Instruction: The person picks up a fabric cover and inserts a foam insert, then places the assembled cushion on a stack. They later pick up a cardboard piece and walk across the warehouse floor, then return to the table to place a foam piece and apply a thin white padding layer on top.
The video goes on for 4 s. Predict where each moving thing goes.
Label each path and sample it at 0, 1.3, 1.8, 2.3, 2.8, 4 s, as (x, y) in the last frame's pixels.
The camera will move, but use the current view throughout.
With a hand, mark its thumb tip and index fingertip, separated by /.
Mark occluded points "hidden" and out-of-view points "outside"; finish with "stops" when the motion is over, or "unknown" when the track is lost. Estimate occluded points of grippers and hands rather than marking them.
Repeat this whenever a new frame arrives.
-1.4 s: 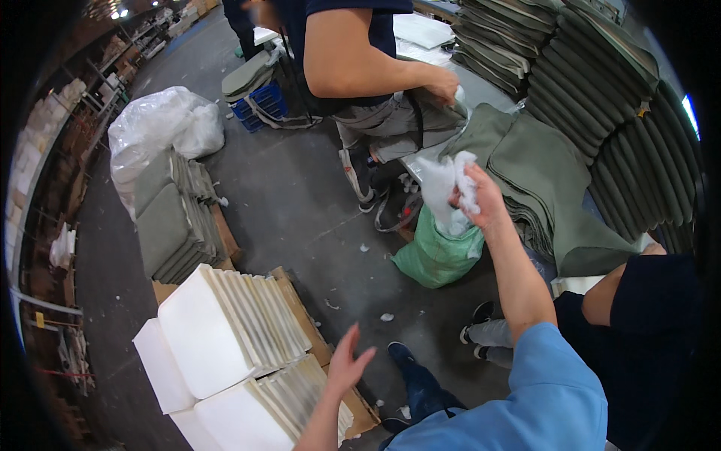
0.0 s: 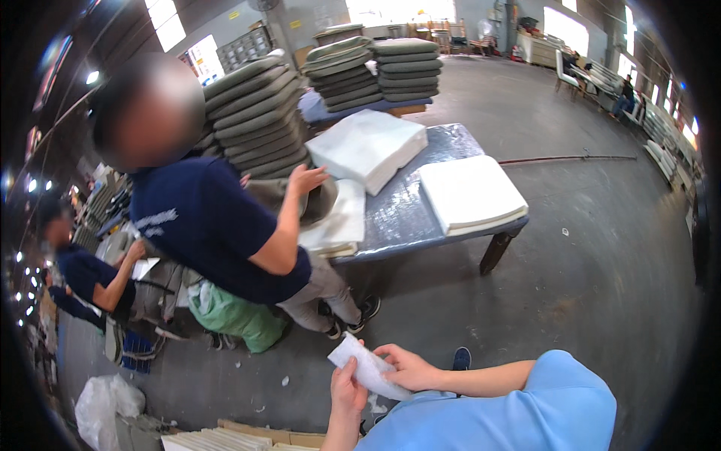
white fiber padding piece: (367, 368) (468, 196) (456, 196) (450, 196) (447, 190) (430, 212)
left hand: (352, 357)/(356, 346) (462, 201)/(462, 204) (458, 196)/(454, 200) (454, 194)/(449, 200) (451, 188)/(448, 195) (428, 208)/(433, 203)
right hand: (383, 373)/(375, 354) (476, 183)/(470, 185) (466, 191)/(457, 183) (457, 195)/(457, 195) (453, 189)/(452, 193) (441, 167)/(439, 170)

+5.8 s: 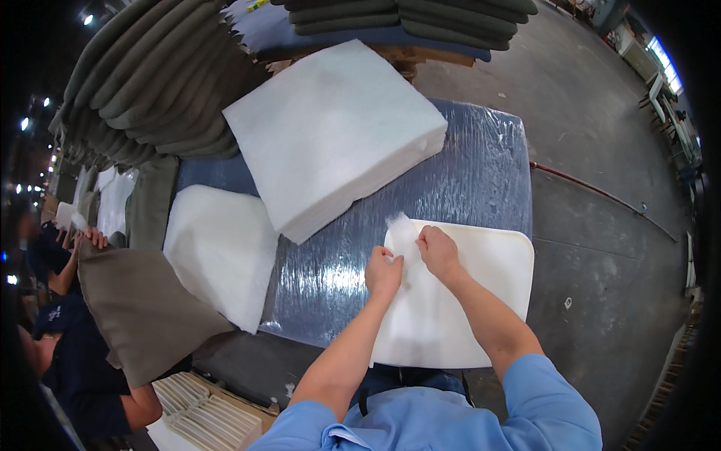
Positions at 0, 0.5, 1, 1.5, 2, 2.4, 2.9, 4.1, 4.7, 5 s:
white fiber padding piece: (402, 282) (409, 281) (408, 279) (411, 277) (412, 279) (401, 285) (404, 304) (382, 355) (386, 361) (388, 362)
left hand: (400, 257)/(390, 256) (410, 255)/(406, 246) (408, 257)/(403, 248) (411, 260)/(405, 249) (413, 260)/(407, 247) (399, 258)/(399, 251) (400, 304)/(387, 266) (334, 325)/(348, 315) (382, 359)/(386, 343) (383, 359)/(388, 345)
right hand: (420, 240)/(423, 239) (421, 235)/(423, 230) (397, 240)/(393, 230) (391, 210)/(393, 215) (411, 227)/(409, 227) (418, 238)/(417, 235) (409, 294)/(410, 292) (423, 350)/(416, 346) (405, 354)/(400, 351) (405, 357)/(399, 353)

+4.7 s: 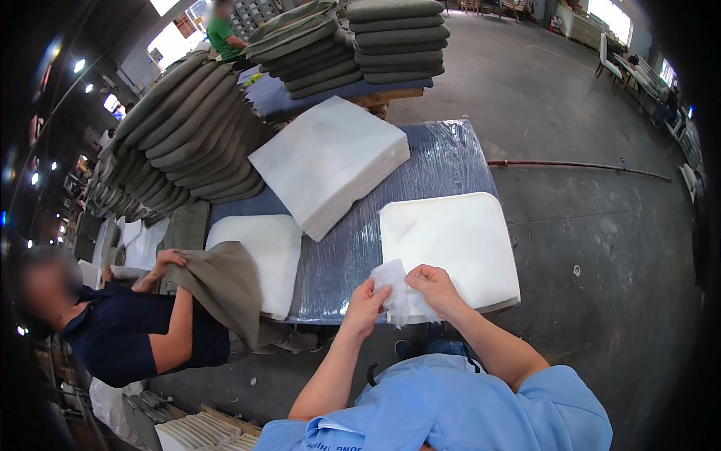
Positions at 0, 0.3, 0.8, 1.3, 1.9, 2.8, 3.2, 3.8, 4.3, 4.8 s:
white fiber padding piece: (395, 290) (397, 292) (423, 280) (457, 254) (463, 249) (484, 217) (487, 217) (487, 207) (489, 214) (484, 208)
left hand: (390, 286)/(392, 277) (391, 287)/(394, 279) (417, 275)/(419, 271) (454, 258)/(453, 253) (455, 257)/(454, 251) (480, 212)/(479, 220) (479, 208)/(477, 216) (482, 209)/(481, 200) (480, 223)/(479, 205) (483, 222)/(479, 205)
right hand: (408, 278)/(404, 280) (408, 280)/(404, 281) (432, 267)/(429, 273) (465, 241)/(462, 246) (484, 239)/(479, 233) (491, 219)/(490, 225) (493, 217)/(494, 224) (487, 213)/(492, 221) (506, 206)/(498, 209) (487, 208)/(490, 212)

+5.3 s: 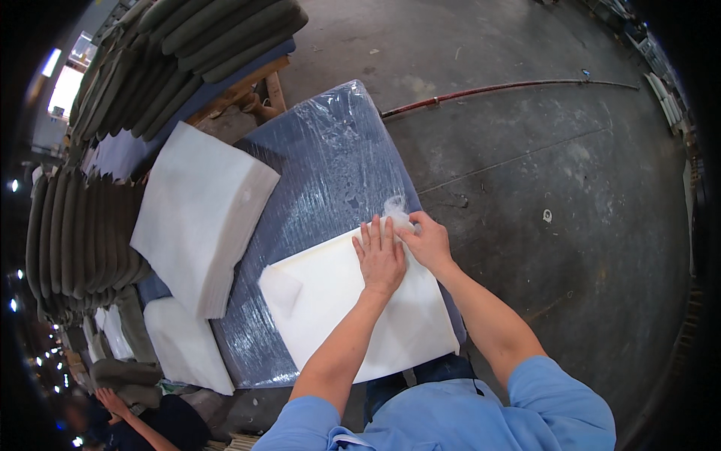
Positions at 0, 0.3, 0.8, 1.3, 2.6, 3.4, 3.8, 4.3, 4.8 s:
small white fiber scrap: hidden hidden hidden (435, 238) (445, 246) (446, 294) hidden hidden hidden
left hand: (397, 243)/(385, 218) (385, 223)/(378, 216) (406, 249)/(396, 222) (407, 252)/(390, 216) (408, 254)/(393, 218) (336, 271)/(313, 252) (298, 279)/(276, 266) (266, 267)/(269, 269) (259, 269)/(259, 266)
right hand: (406, 226)/(412, 219) (403, 214)/(406, 214) (401, 223)/(400, 215) (401, 200)/(399, 207) (414, 226)/(409, 226) (421, 256)/(434, 269) (375, 304)/(376, 303) (298, 292)/(309, 296) (295, 282)/(303, 283)

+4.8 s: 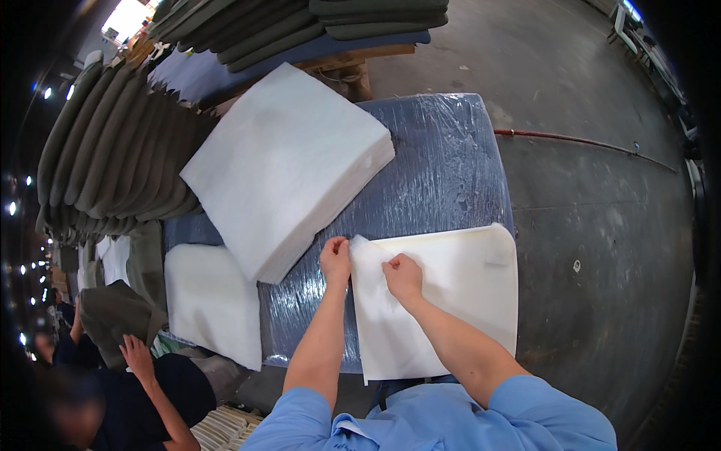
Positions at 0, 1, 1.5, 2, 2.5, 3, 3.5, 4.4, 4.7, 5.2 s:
left hand: (345, 240)/(344, 237) (352, 231)/(357, 241) (361, 232)/(361, 244) (366, 237)/(365, 246) (361, 236)/(357, 240) (329, 242)/(332, 238) (329, 268)/(328, 266) (364, 239)/(363, 232) (350, 225)/(373, 234) (339, 231)/(361, 231)
right hand: (385, 264)/(391, 267) (369, 276)/(382, 262) (371, 274)/(384, 260) (382, 266)/(375, 246) (381, 269)/(363, 251) (377, 268)/(362, 253) (385, 268)/(361, 248) (380, 273)/(380, 272) (376, 269)/(378, 269) (374, 270)/(375, 270)

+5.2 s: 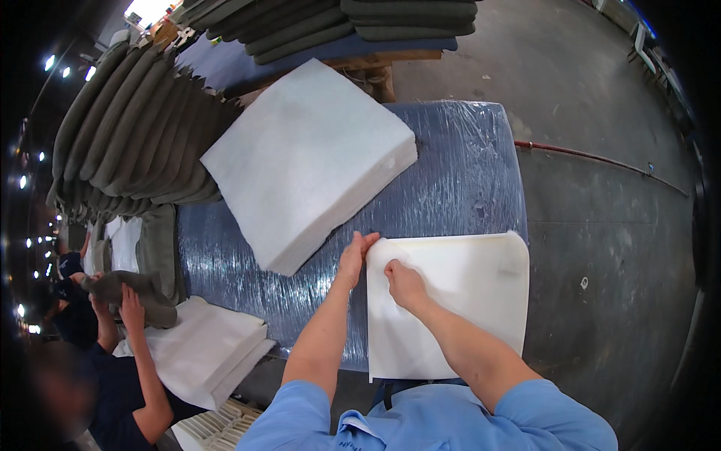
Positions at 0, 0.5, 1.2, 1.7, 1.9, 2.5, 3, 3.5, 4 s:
left hand: (356, 230)/(377, 231) (395, 250)/(382, 228) (352, 259)/(342, 242) (368, 290)/(392, 268) (374, 303)/(391, 269) (383, 287)/(389, 257) (393, 249)/(379, 231) (471, 332)/(486, 328) (447, 358)/(450, 347)
right hand: (389, 272)/(390, 271) (426, 326)/(427, 327) (480, 356)/(480, 356) (383, 297)/(380, 289) (383, 293)/(382, 289) (429, 350)/(431, 349) (466, 349)/(462, 348) (478, 326)/(479, 324) (481, 336)/(477, 312)

